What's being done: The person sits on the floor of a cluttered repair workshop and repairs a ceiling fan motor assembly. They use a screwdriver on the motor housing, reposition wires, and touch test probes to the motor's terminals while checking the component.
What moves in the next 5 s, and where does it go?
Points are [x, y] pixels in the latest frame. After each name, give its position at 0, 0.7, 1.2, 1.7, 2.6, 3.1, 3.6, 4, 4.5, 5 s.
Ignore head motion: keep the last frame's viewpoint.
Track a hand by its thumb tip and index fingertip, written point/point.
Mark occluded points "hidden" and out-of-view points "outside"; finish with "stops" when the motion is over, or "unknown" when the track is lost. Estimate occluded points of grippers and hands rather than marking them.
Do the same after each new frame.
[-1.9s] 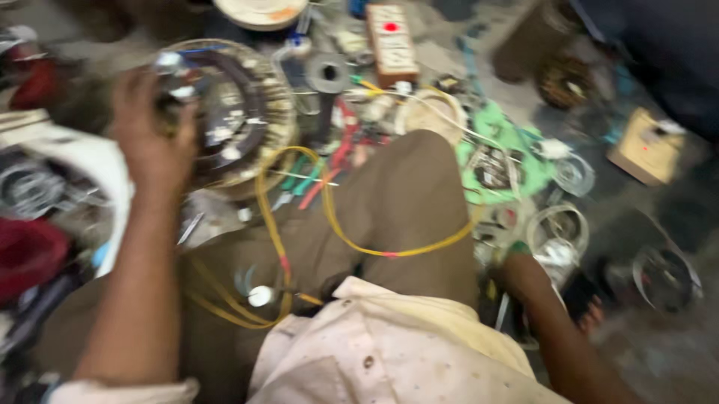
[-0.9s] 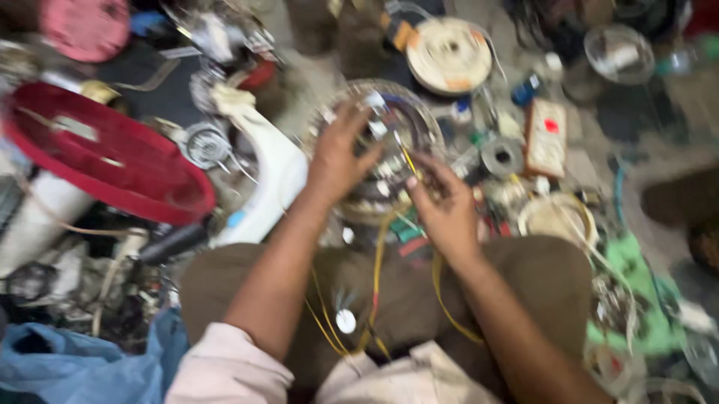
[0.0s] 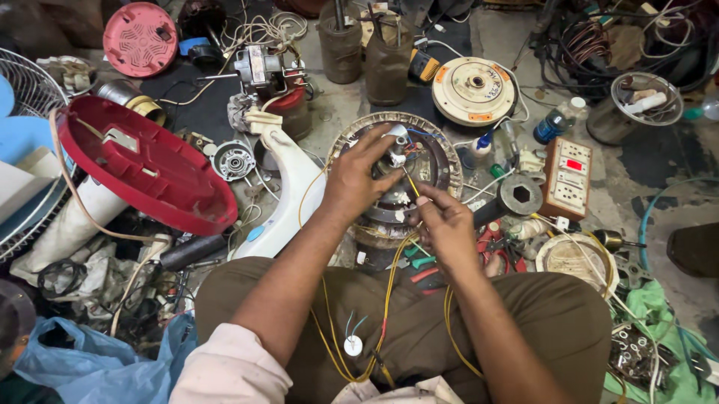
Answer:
small yellow screwdriver: [417, 193] [411, 197] [413, 203] [410, 203] [409, 193] [412, 194] [442, 177] [451, 150] [431, 201] [416, 190]
right hand: [420, 201]/[414, 187] [413, 199]/[410, 195] [406, 205]/[410, 190] [404, 205]/[412, 189] [407, 196]/[409, 195] [407, 194]/[411, 184] [423, 180]/[423, 177] [432, 150]/[429, 158] [421, 215]/[426, 189] [417, 201]/[416, 184]

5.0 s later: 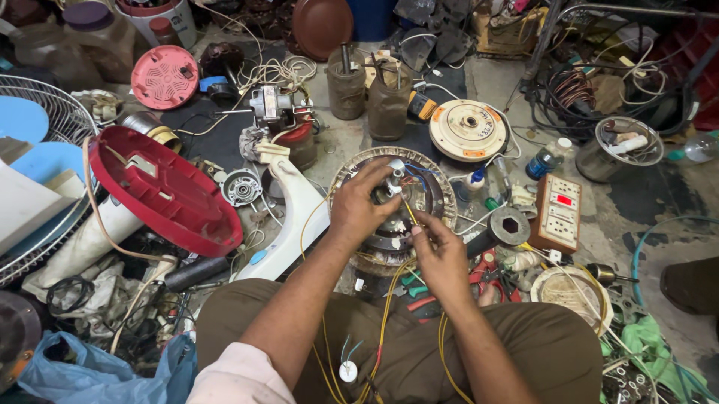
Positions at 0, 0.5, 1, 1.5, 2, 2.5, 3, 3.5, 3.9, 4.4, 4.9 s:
small yellow screwdriver: [415, 220] [416, 220] [417, 218] [419, 216] [435, 187] [431, 204] [427, 223] [413, 214] [412, 213] [418, 221] [424, 221]
silver cylindrical capacitor with wires: [395, 166] [397, 167] [397, 166] [399, 167] [401, 167] [407, 167] [399, 179] [391, 191] [393, 194] stops
right hand: [414, 231]/[414, 214] [415, 229]/[414, 213] [426, 218]/[422, 217] [422, 218]/[421, 218] [408, 182]/[411, 187] [450, 187]/[456, 193] [427, 232]/[427, 214] [415, 221]/[412, 210] [414, 221]/[412, 210] [423, 222]/[415, 213] [417, 218]/[422, 208]

